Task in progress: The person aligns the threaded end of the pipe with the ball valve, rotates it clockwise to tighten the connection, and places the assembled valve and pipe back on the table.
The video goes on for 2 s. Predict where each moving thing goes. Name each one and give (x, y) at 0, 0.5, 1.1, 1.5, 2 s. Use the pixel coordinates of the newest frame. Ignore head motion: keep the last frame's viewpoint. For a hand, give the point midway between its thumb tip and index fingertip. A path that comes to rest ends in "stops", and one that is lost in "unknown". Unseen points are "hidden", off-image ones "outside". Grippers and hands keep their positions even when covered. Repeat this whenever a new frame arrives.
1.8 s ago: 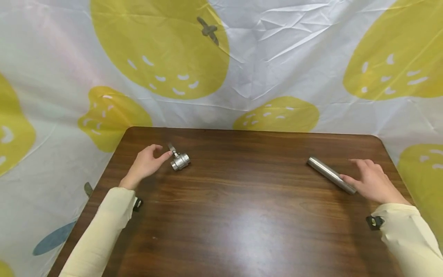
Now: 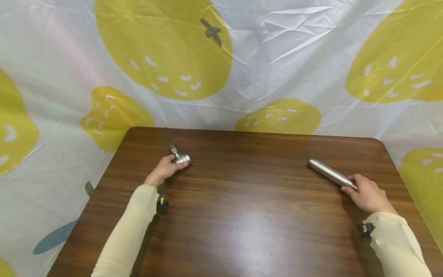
steel ball valve with lever handle: (181, 159) (182, 160) (182, 160) (181, 154) (185, 147)
stainless steel pipe: (333, 175) (333, 169) (327, 164) (326, 154) (323, 145)
left hand: (190, 160) (189, 159) (190, 159) (191, 153) (193, 146)
right hand: (339, 180) (340, 172) (334, 166) (333, 159) (331, 152)

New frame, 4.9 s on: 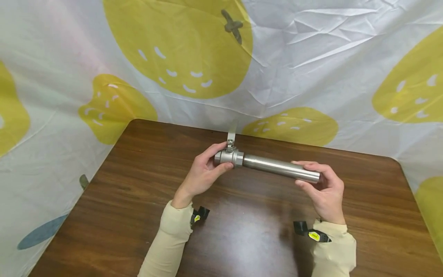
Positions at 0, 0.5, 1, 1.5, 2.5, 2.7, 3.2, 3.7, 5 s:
stainless steel pipe: (281, 168) (279, 169) (278, 170) (276, 169) (273, 169) (273, 169) (271, 169) stops
right hand: (297, 172) (295, 173) (293, 173) (291, 172) (289, 168) (289, 166) (291, 173) stops

